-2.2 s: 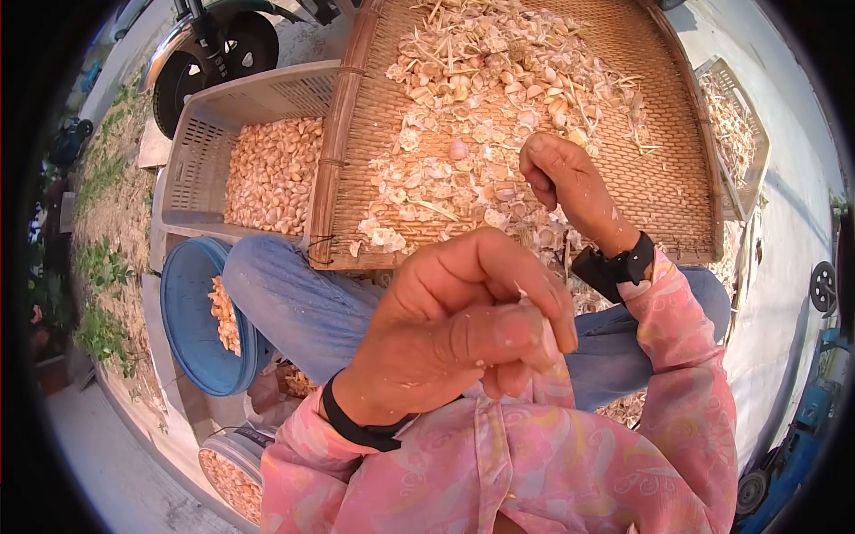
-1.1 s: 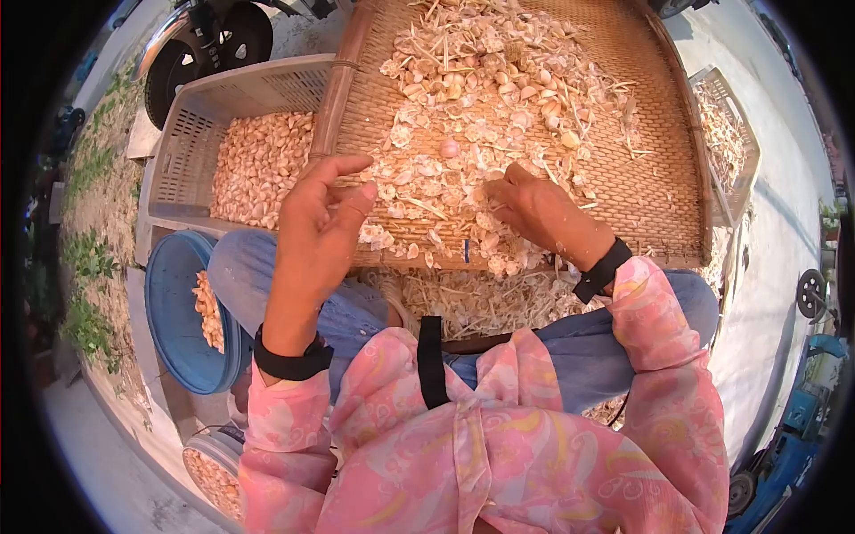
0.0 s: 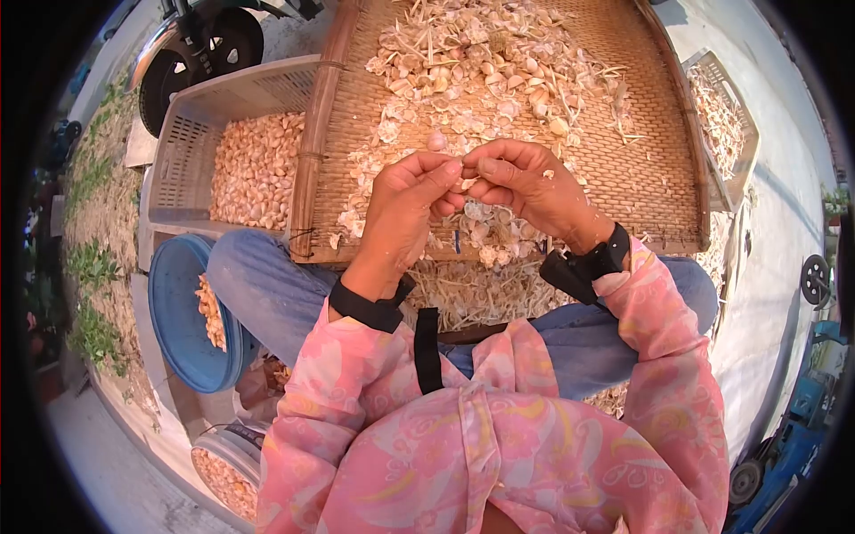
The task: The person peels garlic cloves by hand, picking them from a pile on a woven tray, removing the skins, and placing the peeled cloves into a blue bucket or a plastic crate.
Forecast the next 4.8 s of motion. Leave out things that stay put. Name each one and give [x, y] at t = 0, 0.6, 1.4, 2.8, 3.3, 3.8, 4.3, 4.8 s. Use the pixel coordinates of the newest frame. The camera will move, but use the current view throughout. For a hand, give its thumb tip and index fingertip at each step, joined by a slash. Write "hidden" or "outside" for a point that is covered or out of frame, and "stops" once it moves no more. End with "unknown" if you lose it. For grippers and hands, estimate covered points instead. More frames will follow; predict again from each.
garlic clove: hidden [345, 189] [267, 167] [210, 188] hidden hidden hidden hidden
garlic clove: hidden hidden hidden hidden hidden [470, 164] [462, 206] hidden
left hand: [452, 164]/[457, 164] [322, 177]/[331, 179] [236, 155]/[251, 162] [197, 196]/[203, 187] [426, 158]/[431, 149] [471, 169]/[472, 157] [453, 178]/[494, 177] outside
right hand: [484, 163]/[468, 164] [309, 125]/[301, 114] [465, 146]/[463, 139] [454, 208]/[437, 191] [482, 214]/[474, 200] [476, 177]/[474, 166] [488, 161]/[485, 163] [465, 195]/[463, 192]

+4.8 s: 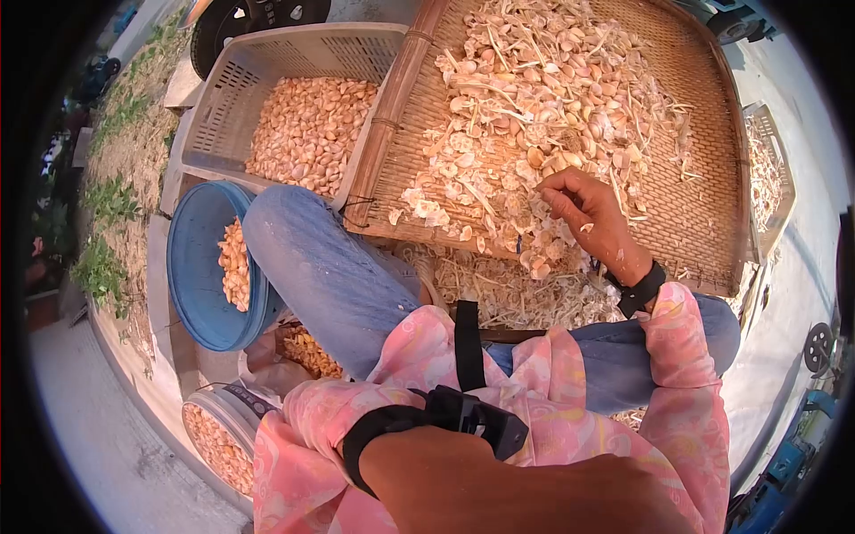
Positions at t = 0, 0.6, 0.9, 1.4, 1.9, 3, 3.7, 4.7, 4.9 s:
garlic clove: hidden hidden hidden [515, 152] [515, 183] hidden hidden hidden hidden
garlic clove: hidden hidden hidden hidden hidden [566, 164] [566, 177] [571, 207] [556, 185]
right hand: [546, 198]/[543, 195] [540, 212]/[537, 206] [541, 215]/[539, 209] [551, 204]/[549, 198] [564, 186]/[561, 168] [584, 181]/[580, 153] [577, 191]/[583, 179] [580, 224]/[591, 227] [592, 206]/[592, 201]

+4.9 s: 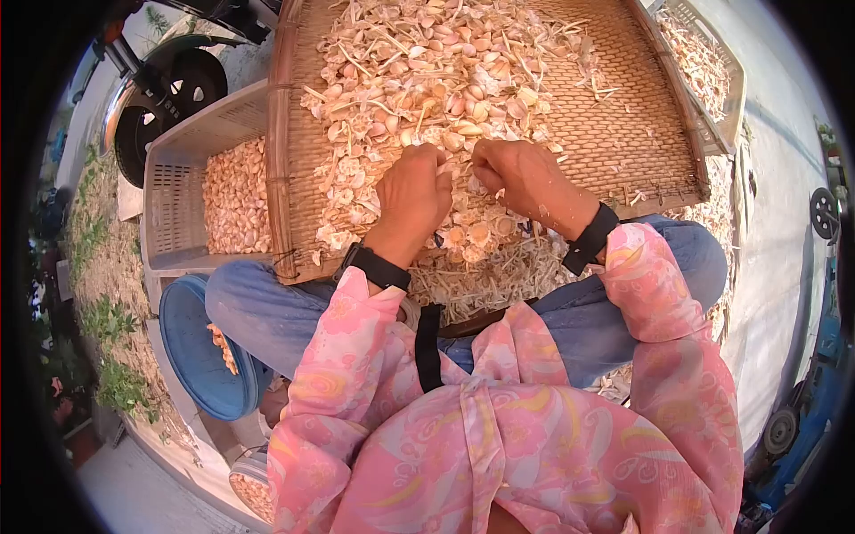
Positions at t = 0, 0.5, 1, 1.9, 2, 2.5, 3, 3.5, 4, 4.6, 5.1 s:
garlic clove: hidden hidden hidden [417, 212] [416, 203] [410, 162] [406, 128] hidden hidden hidden hidden
garlic clove: hidden hidden hidden hidden hidden [407, 140] [360, 189] hidden hidden [409, 160] hidden
left hand: [446, 177]/[435, 160] [442, 165]/[445, 152] outside [311, 164]/[310, 150] [374, 129]/[368, 122] [408, 146]/[399, 133] [340, 187]/[368, 156] unknown
right hand: [488, 172]/[487, 166] [462, 164]/[461, 158] [405, 137]/[408, 124] [429, 219]/[408, 175] [491, 486]/[451, 490] unknown

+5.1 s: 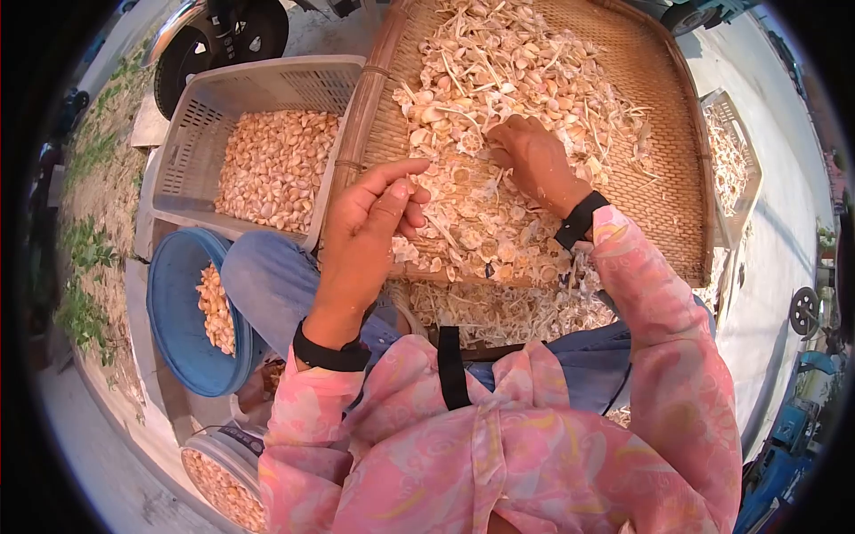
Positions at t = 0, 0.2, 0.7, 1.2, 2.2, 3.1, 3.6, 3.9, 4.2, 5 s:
garlic clove: hidden hidden hidden [545, 173] [540, 177] [502, 224] [522, 207] [518, 219] [530, 206] [539, 210]
left hand: [405, 185]/[422, 164] [303, 162]/[298, 137] [491, 166]/[491, 158] [500, 175]/[504, 174] [535, 206]/[558, 199] outside [200, 278]/[184, 269] [509, 202]/[503, 206] [510, 191]/[511, 188] [515, 198]/[518, 198]
right hand: [501, 154]/[497, 144] [495, 160]/[490, 146] [584, 178]/[582, 164] [543, 185]/[542, 164] [545, 188]/[531, 170] [498, 235]/[494, 212] [516, 225]/[517, 192] [517, 235]/[515, 204] [530, 227]/[528, 191] [530, 224]/[530, 205]

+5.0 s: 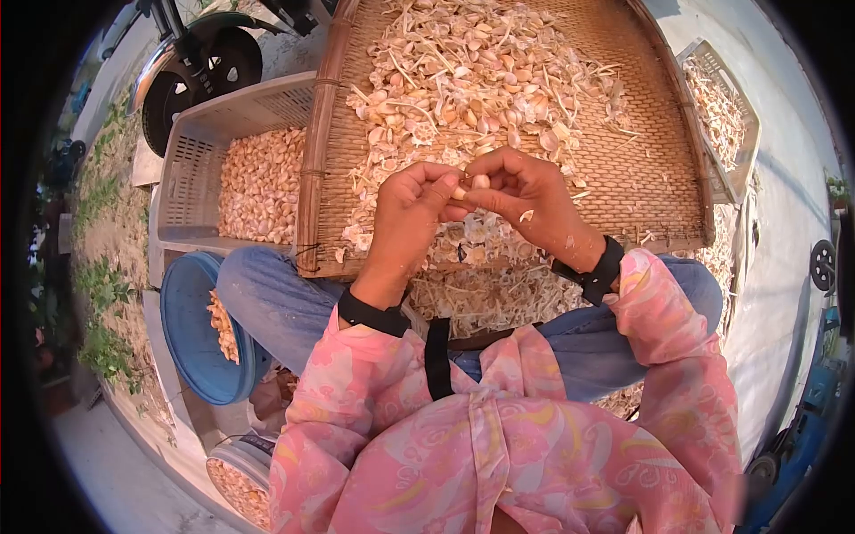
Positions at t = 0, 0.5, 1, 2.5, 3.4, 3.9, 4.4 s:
garlic clove: [480, 182] [472, 178] [478, 203] hidden hidden hidden hidden
garlic clove: [458, 192] [458, 216] [458, 240] hidden hidden hidden hidden
garlic clove: hidden hidden hidden [510, 134] [509, 151] [509, 158] [506, 173]
left hand: [454, 175]/[462, 175] [460, 183]/[468, 197] [459, 195]/[476, 200] [445, 142]/[465, 136] [502, 137]/[503, 126] [400, 151]/[430, 126] outside
right hand: [471, 197]/[471, 179] [477, 187]/[472, 171] [482, 211]/[477, 198] [515, 130]/[513, 124] [529, 164]/[527, 154] [509, 168]/[508, 155] [503, 178]/[506, 171]

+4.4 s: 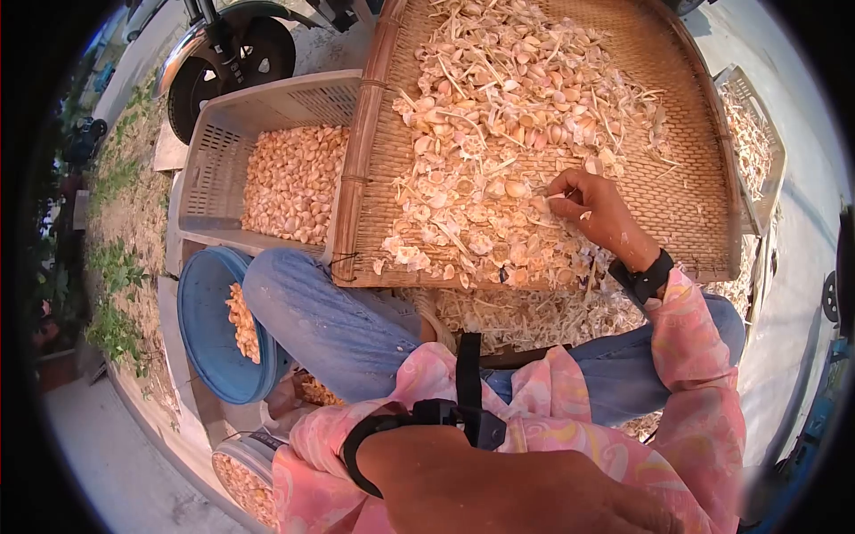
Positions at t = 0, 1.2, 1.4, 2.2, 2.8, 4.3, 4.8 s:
garlic clove: hidden [555, 184] [527, 177] [421, 180] [397, 201] hidden hidden
garlic clove: hidden hidden hidden hidden hidden [463, 207] [500, 211]
right hand: [553, 203]/[556, 196] [728, 518]/[745, 509] outside [518, 201]/[514, 192] [543, 179]/[540, 169] [474, 214]/[478, 199] [543, 185]/[543, 200]

